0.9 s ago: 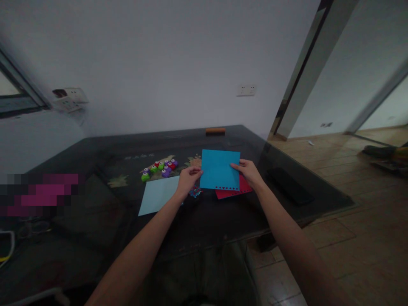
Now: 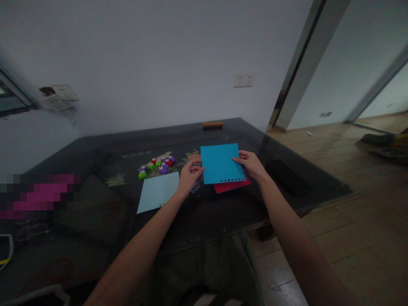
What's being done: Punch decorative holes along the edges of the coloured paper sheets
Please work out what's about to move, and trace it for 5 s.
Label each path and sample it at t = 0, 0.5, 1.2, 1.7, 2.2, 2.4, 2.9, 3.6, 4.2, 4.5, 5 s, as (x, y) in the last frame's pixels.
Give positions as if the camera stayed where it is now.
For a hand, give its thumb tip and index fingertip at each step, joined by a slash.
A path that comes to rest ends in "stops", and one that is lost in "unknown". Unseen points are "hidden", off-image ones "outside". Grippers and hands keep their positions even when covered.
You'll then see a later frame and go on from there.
bright blue paper sheet: (222, 163) (229, 169) (229, 173) stops
left hand: (204, 168)/(202, 163) (208, 176)/(211, 170) (218, 190)/(217, 179) (219, 190)/(218, 180) (222, 193)/(220, 180) stops
right hand: (232, 158)/(232, 154) (237, 165)/(235, 161) (236, 167)/(236, 162) (239, 163)/(238, 161) stops

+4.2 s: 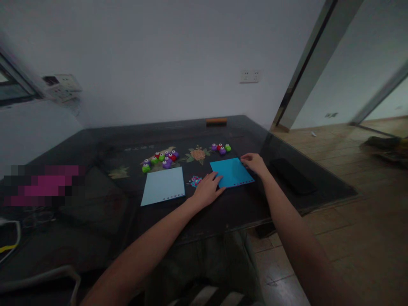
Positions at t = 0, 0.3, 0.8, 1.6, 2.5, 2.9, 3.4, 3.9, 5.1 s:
pale blue paper sheet: (164, 185) (164, 185) (164, 185) (164, 185) (164, 185) (164, 185) (164, 184) (163, 184) (161, 153)
left hand: (224, 188)/(223, 177) (225, 188)/(223, 177) (225, 189)/(223, 176) (153, 169)/(157, 168) (162, 181)/(162, 171) (162, 182)/(161, 169) (162, 182)/(161, 170) (161, 181)/(161, 169) (156, 164)/(160, 165)
right hand: (242, 160)/(241, 159) (242, 160)/(241, 159) (243, 160)/(242, 159) (217, 158)/(216, 158) (173, 178)/(177, 170) (174, 178)/(174, 166) (179, 170)/(173, 165) (178, 170)/(174, 167) (179, 157)/(180, 157)

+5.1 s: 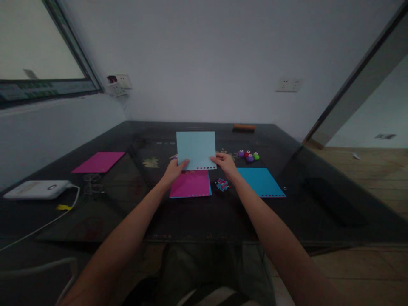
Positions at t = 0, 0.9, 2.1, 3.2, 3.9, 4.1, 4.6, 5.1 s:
pale blue paper sheet: (196, 150) (196, 154) (171, 143) (178, 143) (198, 148) (208, 144) stops
red craft punch: hidden hidden (199, 156) (204, 158) (224, 169) stops
left hand: (189, 160)/(190, 162) (196, 172)/(196, 164) (183, 157)/(184, 157) (188, 159)/(189, 162) (205, 165)/(204, 166) (216, 165)/(215, 166) (215, 167)/(215, 167) (216, 169)/(215, 168)
right hand: (211, 158)/(211, 158) (214, 155)/(214, 156) (200, 155)/(198, 152) (202, 161)/(205, 159) (219, 175)/(219, 166) (225, 169)/(224, 164) (226, 170)/(224, 166) (225, 171)/(224, 168)

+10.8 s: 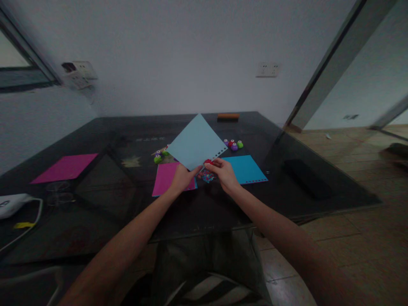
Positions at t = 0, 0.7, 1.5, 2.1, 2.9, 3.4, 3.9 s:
pale blue paper sheet: (197, 143) (199, 142) (195, 143) (192, 142) (187, 141) stops
right hand: (205, 165)/(206, 162) (206, 165)/(208, 162) (205, 167)/(207, 164) (205, 166)/(207, 161) (216, 154)/(208, 161) (213, 157)/(209, 166) (210, 164)/(208, 164)

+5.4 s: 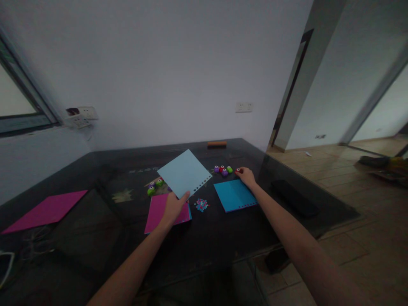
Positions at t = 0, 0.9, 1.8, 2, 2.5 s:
pale blue paper sheet: (185, 174) (189, 176) (208, 184) (208, 184) (212, 187)
left hand: (189, 192)/(189, 196) (191, 194)/(190, 195) (195, 194)/(195, 195) (193, 194)/(193, 196) (196, 197)/(195, 198)
right hand: (237, 172)/(237, 170) (231, 170)/(230, 167) (223, 184)/(224, 183) stops

